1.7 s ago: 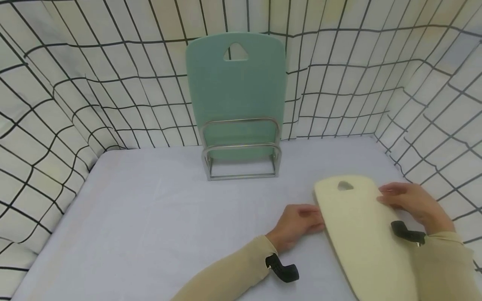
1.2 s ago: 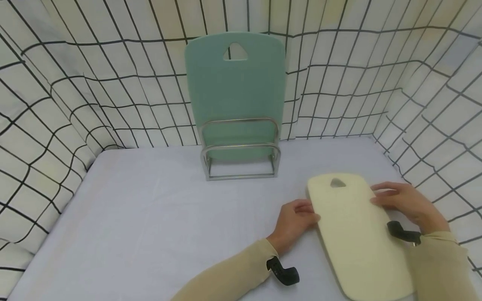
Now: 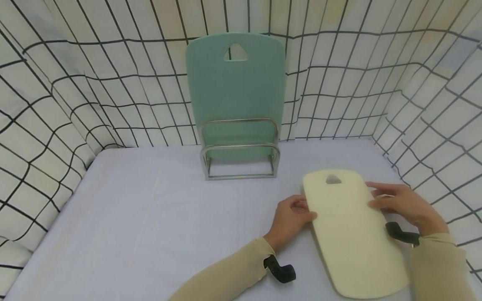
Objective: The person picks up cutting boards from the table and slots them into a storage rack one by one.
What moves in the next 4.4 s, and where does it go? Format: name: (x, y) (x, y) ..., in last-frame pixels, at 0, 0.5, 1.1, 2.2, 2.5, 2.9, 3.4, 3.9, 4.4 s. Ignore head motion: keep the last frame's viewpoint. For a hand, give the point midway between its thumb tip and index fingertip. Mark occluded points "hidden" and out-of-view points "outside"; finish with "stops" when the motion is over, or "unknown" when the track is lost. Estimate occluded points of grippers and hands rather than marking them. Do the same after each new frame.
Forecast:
cream cutting board: (352, 229) (350, 228) (345, 226) (340, 222) (339, 220) (338, 218) (336, 216) (335, 216) (330, 216)
left hand: (304, 208) (302, 207) (295, 205) (290, 200) (289, 198) (288, 196) (286, 194) (286, 193) (280, 194)
right hand: (356, 191) (354, 190) (349, 188) (347, 184) (347, 183) (347, 180) (346, 179) (346, 177) (342, 177)

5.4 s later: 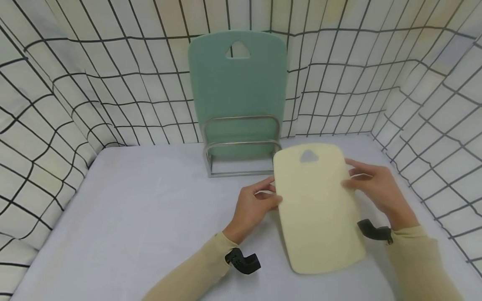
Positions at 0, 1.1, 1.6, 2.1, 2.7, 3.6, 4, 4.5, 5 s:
cream cutting board: (319, 207) (304, 197) (300, 194) (295, 193) (293, 192) (289, 194) (286, 193) (284, 193) (281, 191)
left hand: (270, 187) (257, 177) (253, 175) (248, 175) (246, 174) (241, 177) (238, 177) (237, 178) (233, 177)
right hand: (333, 171) (324, 163) (320, 160) (316, 160) (315, 159) (312, 159) stops

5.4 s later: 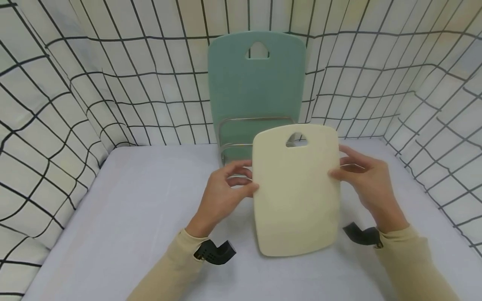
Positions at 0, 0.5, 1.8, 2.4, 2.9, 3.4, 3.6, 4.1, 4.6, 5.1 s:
cream cutting board: (297, 191) (291, 186) (277, 176) (273, 176) (271, 174) (268, 173) (267, 172) (266, 172) stops
left hand: (247, 176) (240, 172) (226, 164) (223, 164) (221, 163) (218, 162) (217, 162) (215, 161) stops
right hand: (325, 157) (319, 152) (307, 143) (304, 146) (301, 146) (300, 146) stops

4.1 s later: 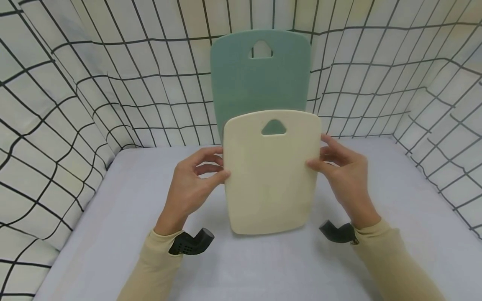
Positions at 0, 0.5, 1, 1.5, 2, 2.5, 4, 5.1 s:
cream cutting board: (270, 173) (269, 173) (267, 173) (266, 173) (261, 172) (259, 172) (241, 166) (227, 161)
left hand: (218, 162) (217, 162) (216, 163) (214, 162) (209, 161) (206, 160) (186, 153) (171, 149)
right hand: (304, 146) (302, 147) (301, 148) (300, 149) (297, 151) (295, 151) (280, 145) (268, 141)

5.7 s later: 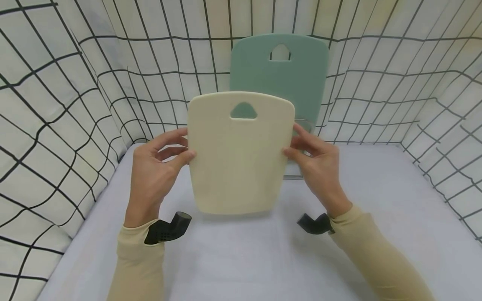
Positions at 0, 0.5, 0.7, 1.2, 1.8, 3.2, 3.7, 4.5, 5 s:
cream cutting board: (238, 155) (233, 151) (230, 150) (227, 149) (224, 148) (218, 145) (216, 145) (213, 143) (209, 142)
left hand: (184, 143) (177, 141) (175, 140) (171, 139) (168, 139) (162, 137) (159, 137) (157, 134) (152, 132)
right hand: (278, 138) (273, 135) (271, 134) (268, 134) (264, 133) (259, 131) (257, 132) (255, 133) (250, 131)

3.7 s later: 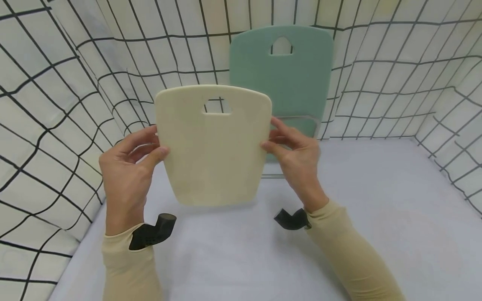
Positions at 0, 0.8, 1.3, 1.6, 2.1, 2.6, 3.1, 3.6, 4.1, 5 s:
cream cutting board: (215, 146) (211, 145) (207, 144) (210, 141) (210, 138) (208, 140) (206, 140) (200, 139) (196, 139) (191, 133)
left hand: (155, 140) (154, 137) (148, 135) (152, 133) (153, 130) (154, 133) (152, 133) (146, 132) (142, 132) (136, 126)
right hand: (257, 132) (254, 132) (250, 131) (253, 128) (253, 126) (251, 126) (248, 127) (243, 127) (238, 125) (232, 121)

